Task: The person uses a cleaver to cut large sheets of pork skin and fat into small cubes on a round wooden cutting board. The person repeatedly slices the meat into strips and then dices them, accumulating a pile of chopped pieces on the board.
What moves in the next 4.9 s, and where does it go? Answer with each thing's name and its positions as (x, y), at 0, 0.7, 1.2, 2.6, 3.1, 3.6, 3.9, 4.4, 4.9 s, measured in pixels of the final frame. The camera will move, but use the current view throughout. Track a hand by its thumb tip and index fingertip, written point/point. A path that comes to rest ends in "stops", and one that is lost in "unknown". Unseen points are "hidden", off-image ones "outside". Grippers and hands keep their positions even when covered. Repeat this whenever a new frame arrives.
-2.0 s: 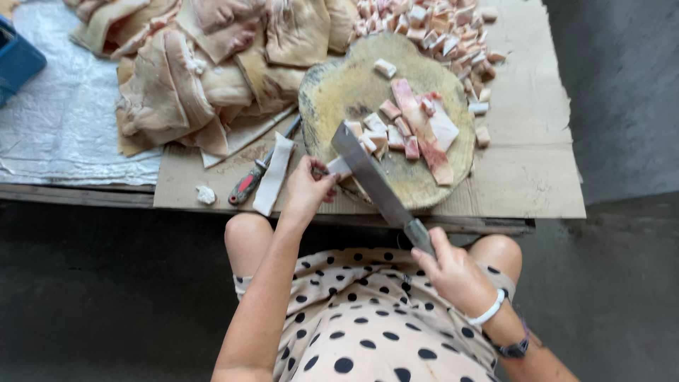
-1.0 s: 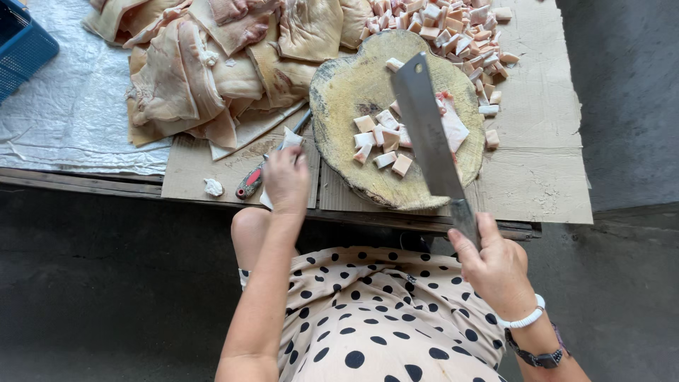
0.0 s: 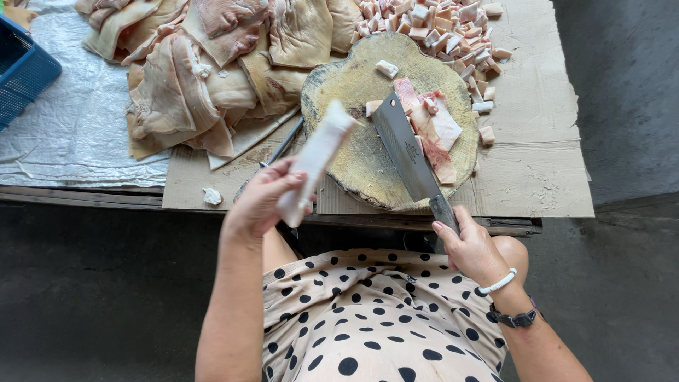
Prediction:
steel cleaver: (410, 154) (403, 189) (395, 189) (385, 180) (384, 179) (379, 179) (391, 156) (389, 131) (406, 157)
white pork fat strip: (316, 161) (342, 187) (341, 187) (349, 172) (348, 171) (348, 170) (350, 165) (352, 162) hidden
left hand: (305, 181)/(308, 166) (335, 188)/(329, 177) (337, 188)/(332, 179) (340, 182)/(331, 167) (341, 182)/(332, 168) (342, 180)/(328, 170) (346, 172)/(335, 160) (333, 168)/(322, 159) (363, 159)/(363, 153)
right hand: (435, 223)/(443, 230) (435, 260)/(447, 258) (429, 254)/(442, 240) (420, 248)/(435, 238) (419, 249)/(434, 242) (414, 247)/(430, 237) (428, 242)/(439, 235) (421, 235)/(435, 224) (439, 238)/(442, 233)

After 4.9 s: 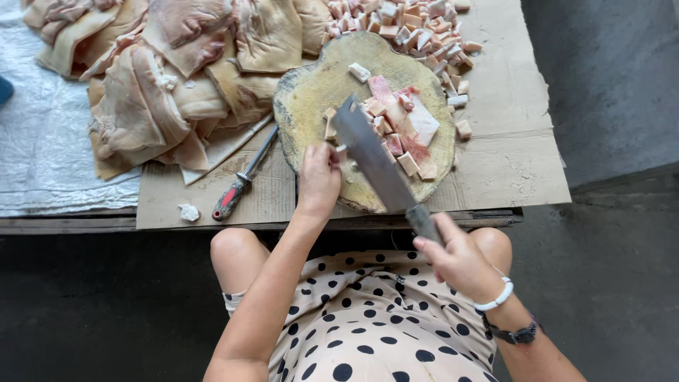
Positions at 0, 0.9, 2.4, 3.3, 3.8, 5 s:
steel cleaver: (377, 161) (539, 117) (403, 126) (376, 150) (368, 155) (363, 162)
reddish pork skin strip: (419, 155) (435, 139) (332, 190) (332, 183) (326, 181) (326, 165)
left hand: (336, 165)/(335, 160) (435, 140)/(434, 137) (318, 202)/(304, 206) (325, 190)/(313, 191) (317, 194)/(309, 192) (317, 183)/(311, 182)
right hand: (415, 241)/(418, 235) (527, 226)/(529, 221) (422, 247)/(432, 244) (420, 245)/(434, 246) (416, 246)/(426, 239) (409, 242)/(419, 237)

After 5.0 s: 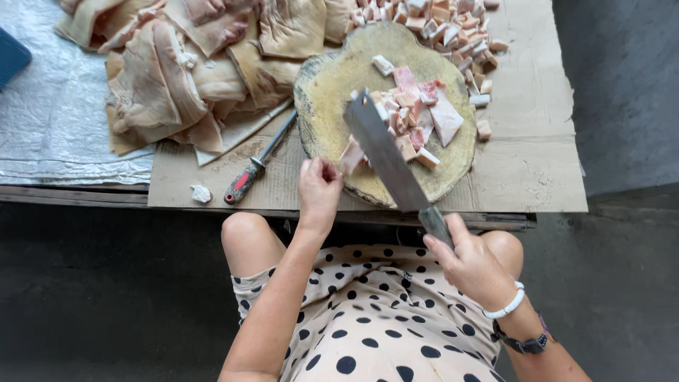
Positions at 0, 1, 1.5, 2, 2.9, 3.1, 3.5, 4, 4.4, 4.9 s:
steel cleaver: (388, 157) (395, 139) (375, 181) (545, 90) (518, 134) (468, 148) (411, 110) (411, 130) (396, 156) (385, 160)
reddish pork skin strip: (349, 158) (344, 167) (340, 170) hidden hidden hidden hidden hidden hidden hidden
pale pink pork skin strip: (406, 83) (406, 83) (406, 83) (406, 83) (427, 79) (359, 145) (327, 178) (326, 179) (329, 179) (336, 178)
bunch of diced pork cubes: (403, 122) (403, 122) (403, 122) (427, 131) (392, 132) stops
left hand: (338, 175)/(332, 174) (341, 183)/(329, 168) (341, 187)/(335, 178) (418, 106)/(413, 93) (427, 90)/(426, 68) (336, 149)/(326, 136) (305, 191)/(294, 185) (311, 189)/(300, 183) (318, 187)/(308, 182) (331, 183)/(320, 179)
right hand: (430, 241)/(440, 237) (435, 244)/(443, 236) (420, 249)/(433, 248) (536, 206)/(537, 202) (513, 234)/(513, 233) (477, 245)/(478, 247) (445, 243)/(452, 234) (450, 240)/(458, 238) (440, 242)/(450, 243) (430, 254)/(440, 243)

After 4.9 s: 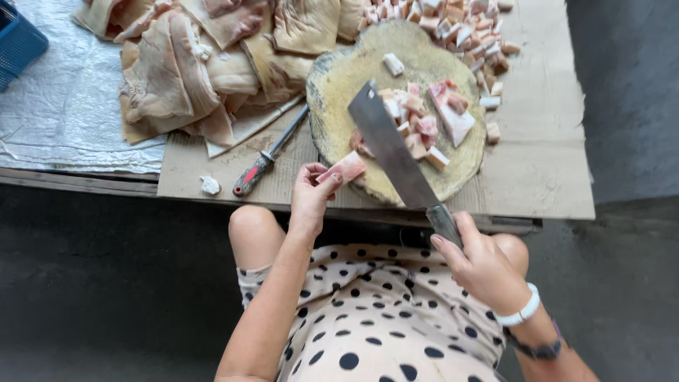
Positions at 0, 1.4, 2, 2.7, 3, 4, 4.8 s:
steel cleaver: (395, 154) (360, 174) (486, 86) (615, 99) (482, 125) (426, 92) (410, 114)
triangular pork fat piece: (453, 115) (453, 115) (453, 115) (402, 69) (374, 45) (343, 158) (346, 157)
bunch of diced pork cubes: (410, 122) (410, 122) (447, 115) (401, 105) stops
left hand: (337, 176)/(327, 171) (323, 170)/(314, 170) (407, 117)/(410, 115) (472, 98)/(456, 79) (364, 43)/(358, 31) (324, 164)/(315, 155) (327, 160)/(323, 152)
right hand: (436, 250)/(446, 240) (398, 246)/(414, 231) (505, 202)/(511, 196) (580, 208)/(582, 208) (490, 224)/(490, 222) (449, 222)/(459, 212) (442, 220)/(454, 212)

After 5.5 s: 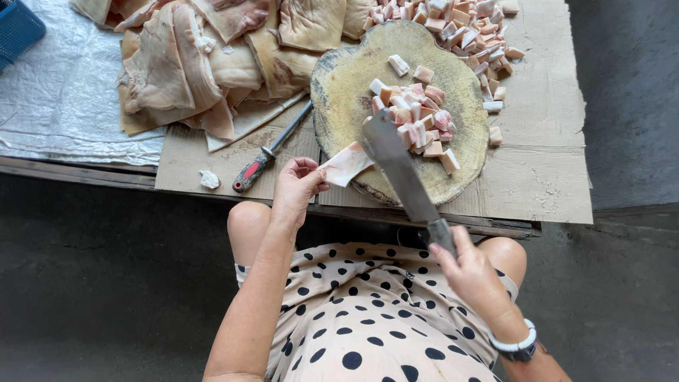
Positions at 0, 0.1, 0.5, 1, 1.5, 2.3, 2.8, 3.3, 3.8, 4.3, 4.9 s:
steel cleaver: (402, 172) (412, 168) (449, 111) (405, 168) (385, 182) (386, 147) (446, 124) (475, 128) (408, 160) (427, 116) (434, 136)
triangular pork fat piece: (347, 164) (353, 163) (363, 162) (357, 166) (360, 169) (356, 155) hidden hidden hidden hidden hidden
left hand: (322, 169)/(315, 164) (329, 166)/(322, 159) (342, 161)/(334, 156) (346, 172)/(338, 173) (362, 182)/(357, 182) (325, 155)/(324, 147) (371, 139)/(358, 133) (381, 130)/(382, 115) (356, 160)/(359, 145) (319, 149)/(315, 136) (357, 173)/(348, 160)
right hand: (432, 247)/(439, 247) (438, 242)/(446, 239) (443, 233)/(459, 227) (431, 243)/(440, 244) (419, 257)/(436, 254) (422, 239)/(437, 228) (466, 229)/(464, 223) (479, 237)/(479, 233) (430, 233)/(439, 242) (432, 232)/(445, 225) (452, 218)/(450, 217)

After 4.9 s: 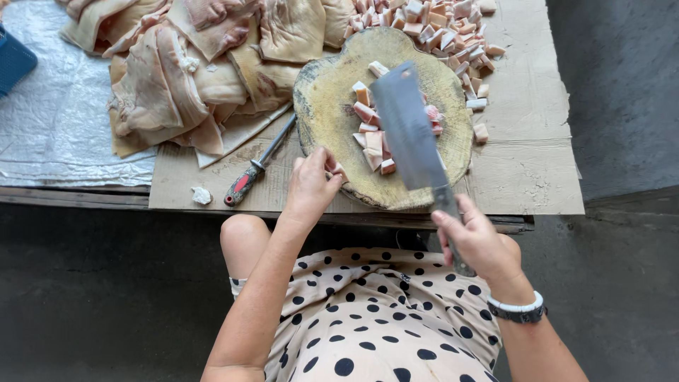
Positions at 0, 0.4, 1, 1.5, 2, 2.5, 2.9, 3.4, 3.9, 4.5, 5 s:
steel cleaver: (411, 136) (498, 114) (565, 89) (540, 48) (563, 51) (580, 62) (593, 70) (611, 71) (597, 68) (596, 69) (568, 69)
bunch of diced pork cubes: (373, 127) (404, 113) (430, 56) (452, 20) (442, 25) stops
left hand: (340, 178)/(330, 166) (409, 186)/(391, 122) (454, 93)/(454, 41) (488, 18)/outside (408, 73)/(391, 37) (501, 80)/(512, 52) (443, 109)/(473, 115) (481, 152)/(484, 153) (460, 55)/(470, 51) (395, 103)/(409, 74) (449, 7)/outside
right hand: (435, 215)/(434, 215) (474, 202)/(480, 199) (512, 151)/(519, 156) (507, 110)/(513, 115) (518, 116)/(524, 120) (531, 119)/(538, 123) (542, 119)/(547, 123) (549, 121)/(556, 126) (539, 125)/(544, 130) (536, 125)/(542, 132) (523, 125)/(532, 131)

